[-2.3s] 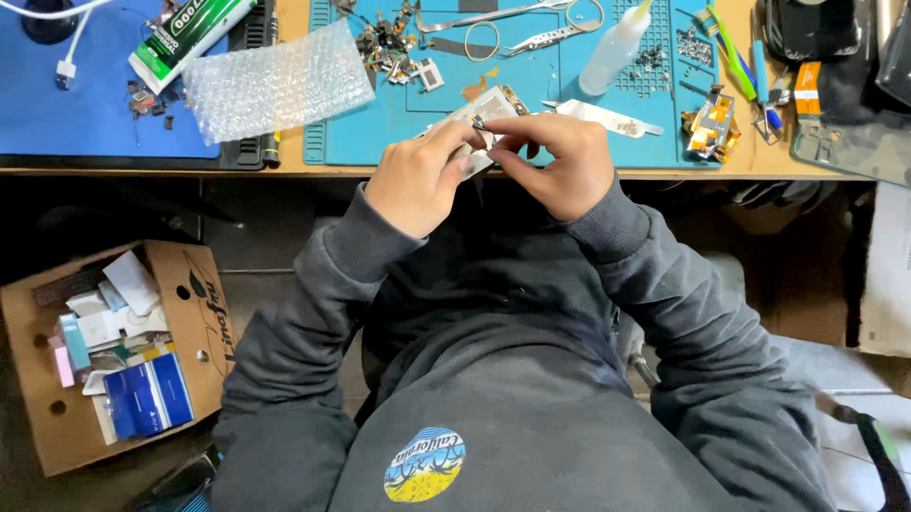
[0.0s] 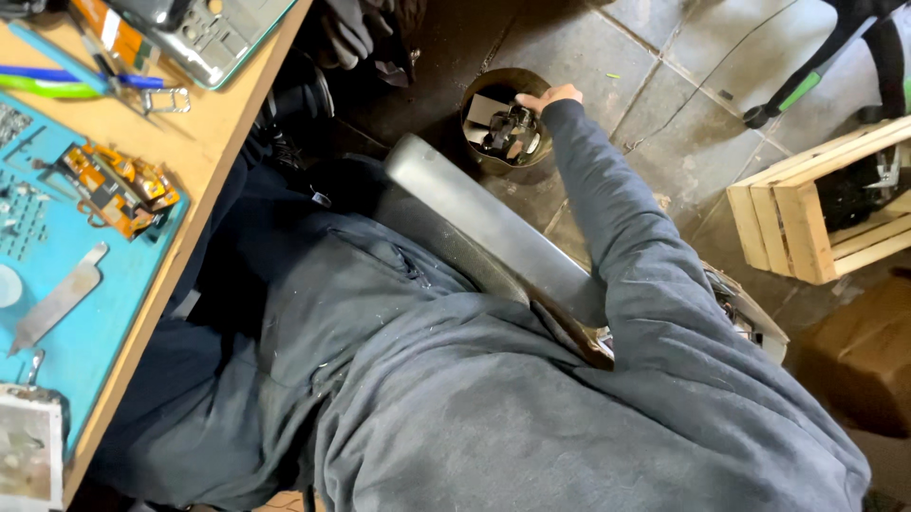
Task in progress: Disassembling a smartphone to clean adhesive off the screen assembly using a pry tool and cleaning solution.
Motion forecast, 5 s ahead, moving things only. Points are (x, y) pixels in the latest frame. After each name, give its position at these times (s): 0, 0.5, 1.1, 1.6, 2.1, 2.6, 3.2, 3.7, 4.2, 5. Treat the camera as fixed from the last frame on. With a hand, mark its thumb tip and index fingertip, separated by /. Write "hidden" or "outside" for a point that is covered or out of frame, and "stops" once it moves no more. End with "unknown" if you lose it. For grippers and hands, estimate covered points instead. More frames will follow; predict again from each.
smartphone screen assembly: (26, 448) (26, 448) (26, 448) (26, 448) (63, 449) (57, 454) (37, 489) outside (375, 308) (502, 187)
right hand: (514, 103)/(539, 110) (532, 90)/(535, 96) (511, 66)/(514, 66) (252, 383)/(271, 375) (24, 498)/outside (7, 492)/outside (12, 481)/(10, 476) (265, 261)/(294, 272) (628, 114)/(620, 106) (580, 73)/(583, 69)

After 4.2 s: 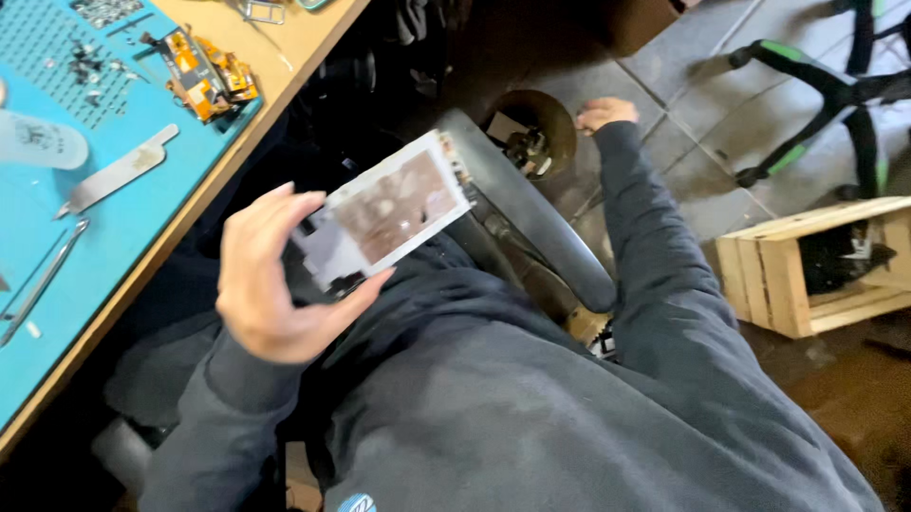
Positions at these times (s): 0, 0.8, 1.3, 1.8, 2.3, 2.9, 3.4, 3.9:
smartphone screen assembly: (384, 213) (507, 131) (524, 75) (529, 85) (564, 160) (547, 146) (552, 187) (705, 53)
left hand: (383, 260)/(302, 200) (504, 168)/(459, 79) (511, 125)/(535, 112) (536, 189)/(557, 161) (466, 209)/(463, 199) (402, 209)/(394, 203) (391, 222)/(384, 216) (373, 247)/(363, 235)
right hand: (621, 139)/(614, 132) (582, 91)/(585, 89) (590, 83)/(569, 116) (524, 120)/(534, 138) (586, 173)/(595, 166) (544, 176)/(549, 176) (566, 209)/(566, 216) (675, 117)/(656, 105)

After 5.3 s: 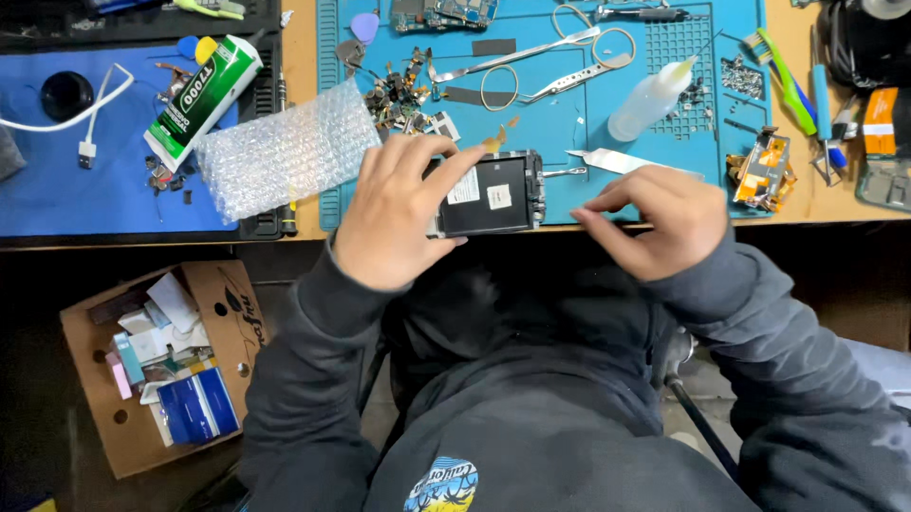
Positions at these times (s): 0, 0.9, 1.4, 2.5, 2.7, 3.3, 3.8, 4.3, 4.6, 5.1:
smartphone screen assembly: (473, 195) (493, 206) (489, 210) (533, 249) (529, 247) (530, 251) (531, 248) (435, 215) (384, 179) (368, 168)
translucent squeeze bottle: (648, 102) (648, 102) (648, 102) (653, 85) (617, 84) (526, 102) (526, 101) (529, 99) (594, 90) (534, 86)
bubble wrap pouch: (285, 151) (285, 151) (285, 151) (285, 151) (285, 151) (285, 151) (285, 151) (285, 151) (264, 141) (251, 143)
left hand: (456, 241)/(471, 146) (480, 164)/(505, 155) (493, 237)/(503, 159) (542, 282)/(550, 204) (542, 285)/(545, 209) (539, 295)/(545, 221) (535, 288)/(548, 218) (445, 265)/(447, 178) (395, 225)/(382, 143) (371, 215)/(365, 142)
right hand: (574, 213)/(583, 207) (543, 207)/(553, 204) (551, 208)/(561, 201) (625, 104)/(672, 58) (602, 107)/(631, 62) (537, 135)/(546, 67) (564, 86)/(572, 57) (508, 143)/(533, 36) (571, 119)/(625, 3) (489, 158)/(507, 122)

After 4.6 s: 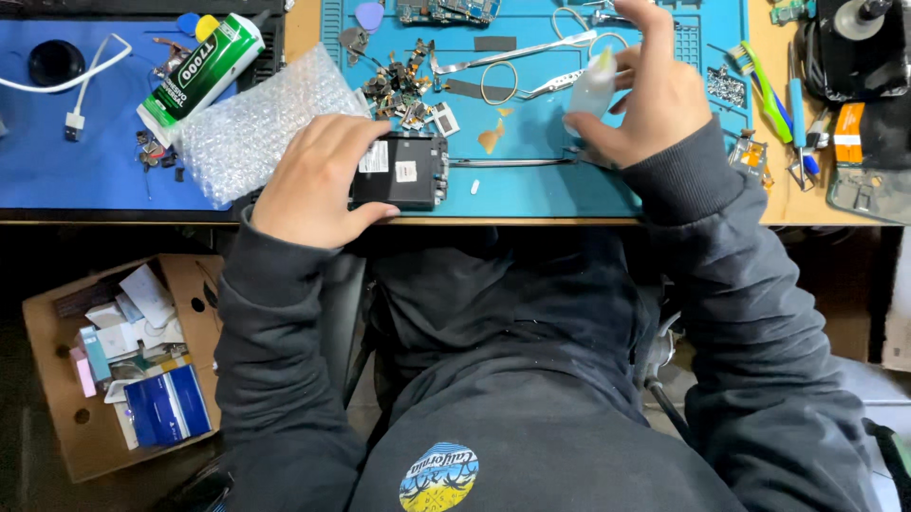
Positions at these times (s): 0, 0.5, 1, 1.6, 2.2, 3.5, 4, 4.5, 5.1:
smartphone screen assembly: (384, 171) (368, 160) (369, 162) (326, 141) stops
translucent squeeze bottle: (592, 91) (535, 86) (520, 55) (520, 55) (515, 48) hidden (531, 31) (543, 27) (543, 27)
left hand: (396, 213)/(388, 131) (372, 203)/(369, 131) (380, 191)/(367, 130) (459, 106)/(439, 89) (461, 44)/(449, 52) unknown
right hand: (570, 118)/(626, 9) (491, 152)/(509, 118) (479, 131)/(509, 108) (486, 129)/(502, 122) (496, 129)/(523, 132) (860, 340)/(864, 343) (886, 261)/outside (747, 222)/(759, 221) (668, 233)/(676, 230)

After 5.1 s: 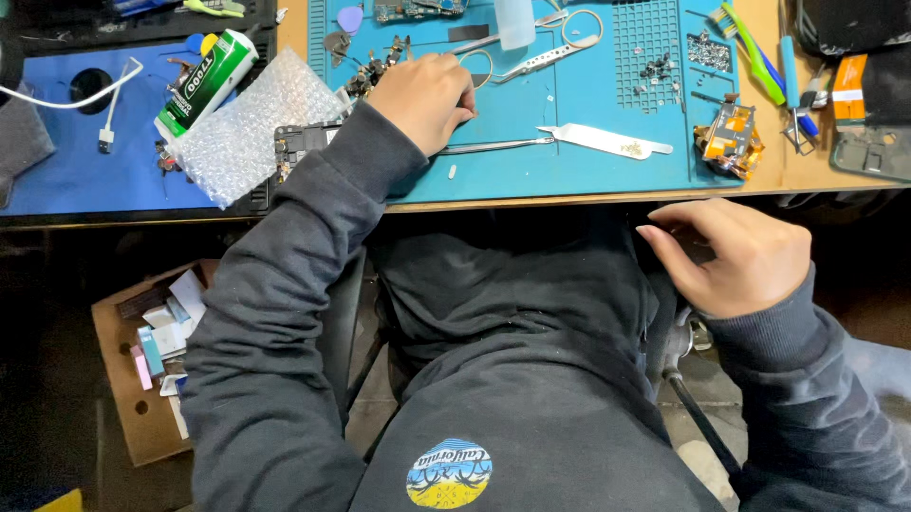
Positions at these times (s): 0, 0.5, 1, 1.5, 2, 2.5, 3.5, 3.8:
translucent squeeze bottle: (514, 20) outside outside outside outside outside outside outside
small orange adhesive film scrap: (468, 110) (468, 110) (468, 110) (468, 110) (460, 111) (464, 108) (534, 93) (709, 181)
left hand: (468, 110)/(459, 113) (453, 89)/(448, 114) (447, 87)/(444, 117) (436, 87)/(437, 97) (429, 100)/(430, 109) (423, 97)/(426, 104) (469, 37)/(479, 47) outside
right hand: (648, 220)/(656, 217) (507, 3)/outside (510, 13)/outside (525, 50)/outside (461, 110)/(469, 90) (470, 106)/(481, 101) (529, 97)/(553, 85) (705, 179)/(733, 174)

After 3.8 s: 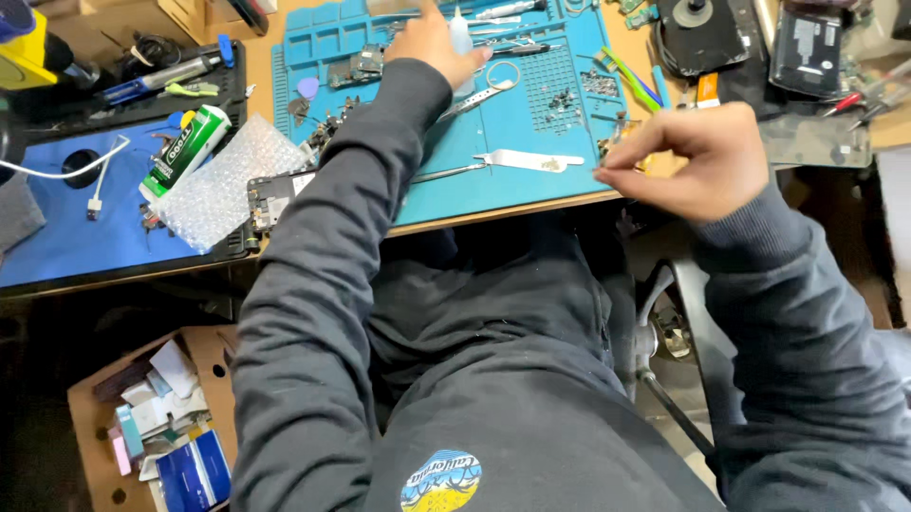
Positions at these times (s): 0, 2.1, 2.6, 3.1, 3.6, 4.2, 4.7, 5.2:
smartphone screen assembly: (288, 198) (288, 198) (327, 187) (339, 198) (374, 155) (274, 137) (293, 125) (262, 123)
translucent squeeze bottle: (461, 54) (527, 83) stops
right hand: (596, 172)/(615, 165) (814, 261)/(831, 289) (526, 239)/(531, 219) (448, 209)/(455, 190) (439, 195)/(444, 184) (407, 172)/(408, 169) (406, 150)/(393, 125) (361, 210)/(357, 177)

